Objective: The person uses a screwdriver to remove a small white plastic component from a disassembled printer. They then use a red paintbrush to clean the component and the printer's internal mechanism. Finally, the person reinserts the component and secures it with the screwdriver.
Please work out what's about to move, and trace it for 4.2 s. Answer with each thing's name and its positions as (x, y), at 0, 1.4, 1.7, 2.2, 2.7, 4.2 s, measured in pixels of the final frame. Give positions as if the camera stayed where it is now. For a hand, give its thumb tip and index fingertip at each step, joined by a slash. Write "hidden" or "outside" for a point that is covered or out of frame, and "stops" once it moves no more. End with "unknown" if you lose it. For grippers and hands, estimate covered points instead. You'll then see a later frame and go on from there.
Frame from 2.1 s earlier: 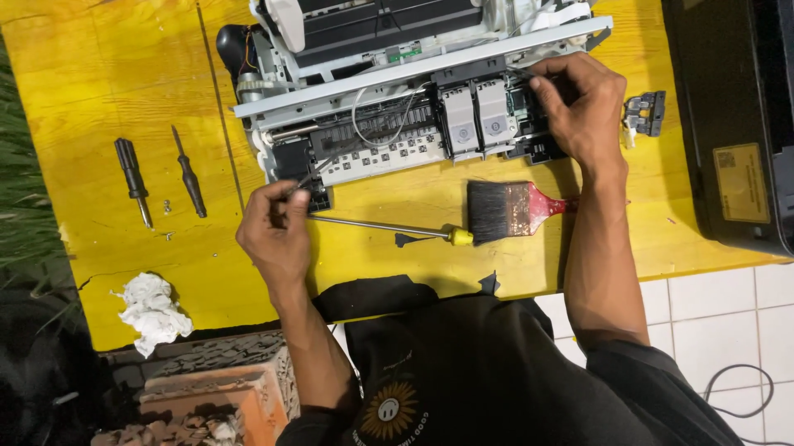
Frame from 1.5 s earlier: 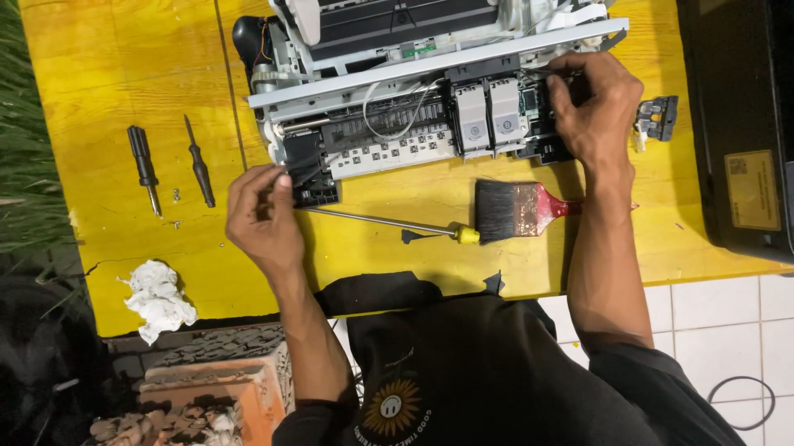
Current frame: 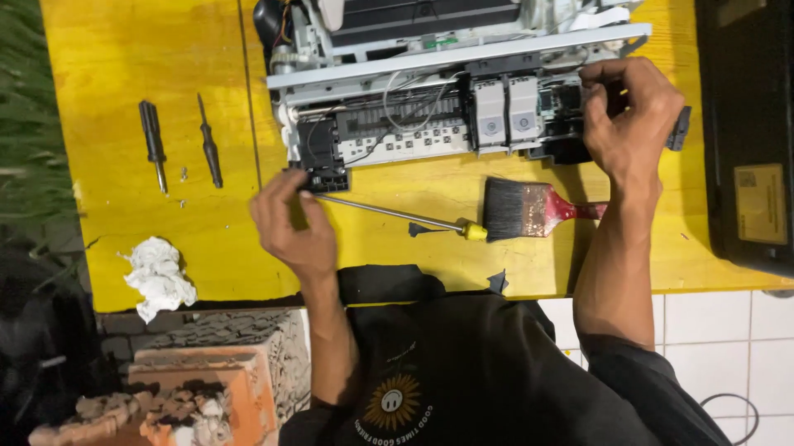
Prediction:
long screwdriver with yellow handle: (402, 216) (574, 164) (597, 174) (615, 181) (615, 174) (617, 169)
left hand: (300, 189)/(301, 174) (577, 203)/(595, 191) (599, 179)/(603, 153) (624, 120)/(628, 113) (625, 115)/(630, 110) (622, 107)/(631, 105)
right hand: (598, 78)/(588, 76) (572, 233)/(556, 222) (593, 238)/(577, 230) (627, 240)/(609, 213) (630, 247)/(610, 208) (634, 235)/(606, 203)

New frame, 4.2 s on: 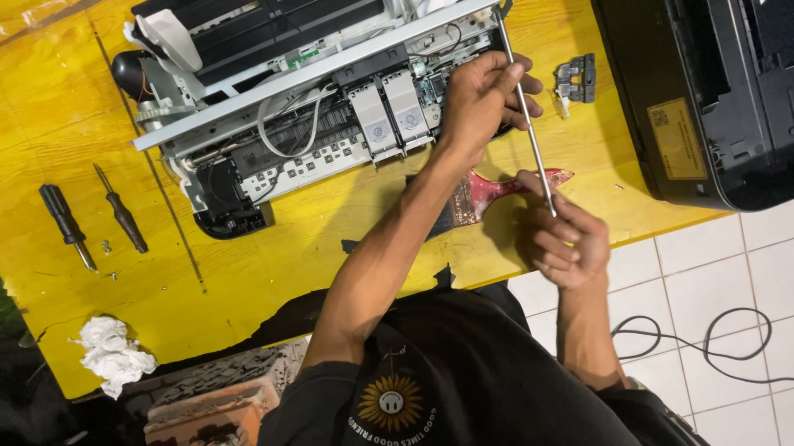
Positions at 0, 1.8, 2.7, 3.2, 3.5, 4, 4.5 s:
long screwdriver with yellow handle: (532, 136) (539, 140) (553, 126) (544, 129) (543, 127) (545, 133) (556, 112)
left hand: (518, 72)/(528, 67) outside unknown
right hand: (557, 204)/(523, 177) (563, 199)/(529, 162) (537, 81)/(508, 86) (511, 43)/(489, 45) (502, 43)/(495, 53) (497, 27)/(495, 47) (496, 11)/(513, 34)

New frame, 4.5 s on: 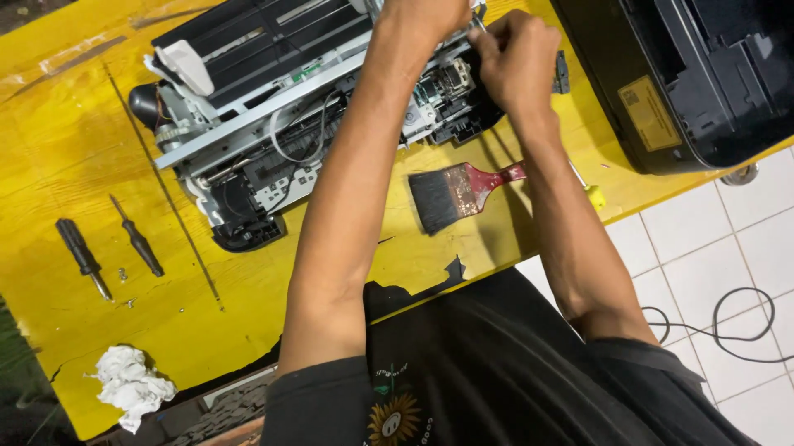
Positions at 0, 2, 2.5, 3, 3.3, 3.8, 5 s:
long screwdriver with yellow handle: (536, 111) (531, 112) (531, 113) (532, 118) (541, 137) (555, 175) (500, 212)
left hand: (400, 53)/(393, 58) (453, 30)/(451, 9) unknown
right hand: (472, 31)/(489, 49) (475, 45)/(489, 49) (475, 47)/(489, 48) (481, 58)/(492, 58) (488, 82)/(499, 87) (491, 135)/(504, 130) (429, 217)/(426, 221)

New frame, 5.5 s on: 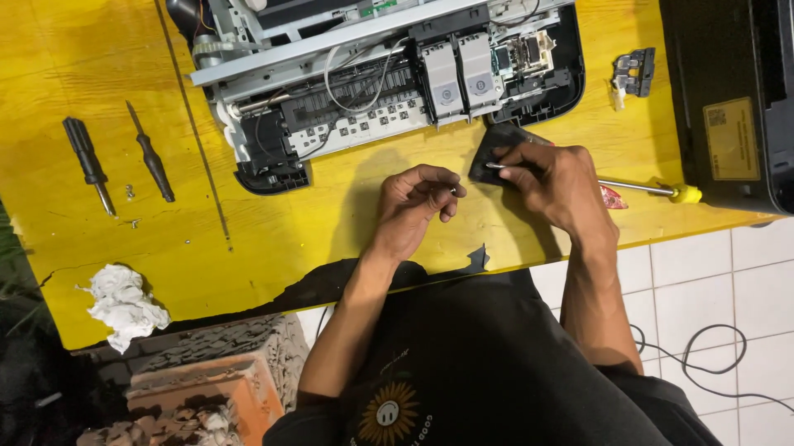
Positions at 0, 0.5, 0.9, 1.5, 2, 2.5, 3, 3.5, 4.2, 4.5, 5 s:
long screwdriver with yellow handle: (595, 181) (519, 211) (453, 226) (414, 225) (427, 215) (428, 215) (413, 216) (372, 208) (365, 206) (369, 201) (386, 203)
small silver screw: (453, 191) (427, 195) (345, 193) (190, 241) stops
left hand: (451, 191)/(456, 181) (425, 194)/(429, 185) (337, 198)/(335, 192) (180, 251)/(179, 248) (190, 245)/(183, 243) (196, 245)/(183, 251) (314, 207)/(309, 201) (272, 209)/(275, 211) (293, 212)/(283, 206) (377, 204)/(372, 191) (454, 142)/(466, 132)
right hand: (500, 174)/(500, 167) (449, 196)/(454, 191) (376, 220)/(379, 212) (332, 241)/(334, 235) (341, 234)/(344, 231) (344, 234)/(351, 232) (338, 222)/(326, 216) (387, 217)/(376, 207) (381, 202)/(378, 210) (396, 195)/(385, 200) (434, 197)/(441, 198)

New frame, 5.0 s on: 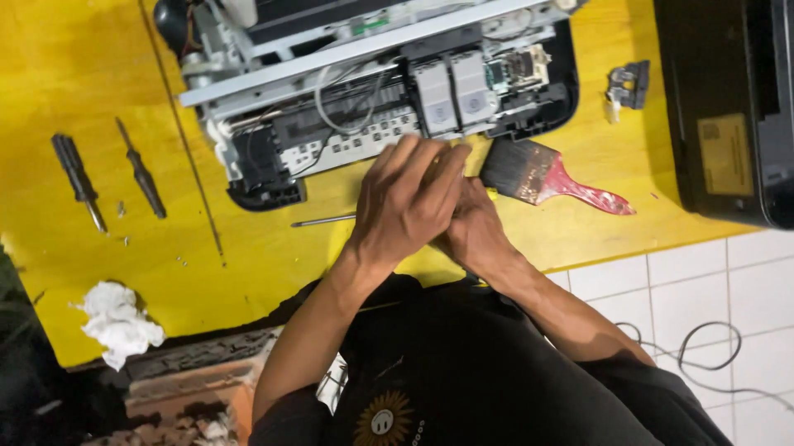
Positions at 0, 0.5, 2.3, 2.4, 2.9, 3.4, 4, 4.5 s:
long screwdriver with yellow handle: (385, 213) (417, 204) stops
left hand: (455, 164)/(467, 154) (550, 8)/outside (562, 8)/outside (558, 11)/outside (561, 5)/outside (557, 8)/(549, 7) (549, 10)/(561, 5) unknown
right hand: (434, 209)/(441, 211) (627, 76)/(622, 79) (598, 7)/(608, 17) (601, 6)/(614, 21) (608, 11)/(616, 25) (595, 15)/(601, 23) (655, 12)/(647, 14) outside/(620, 4)

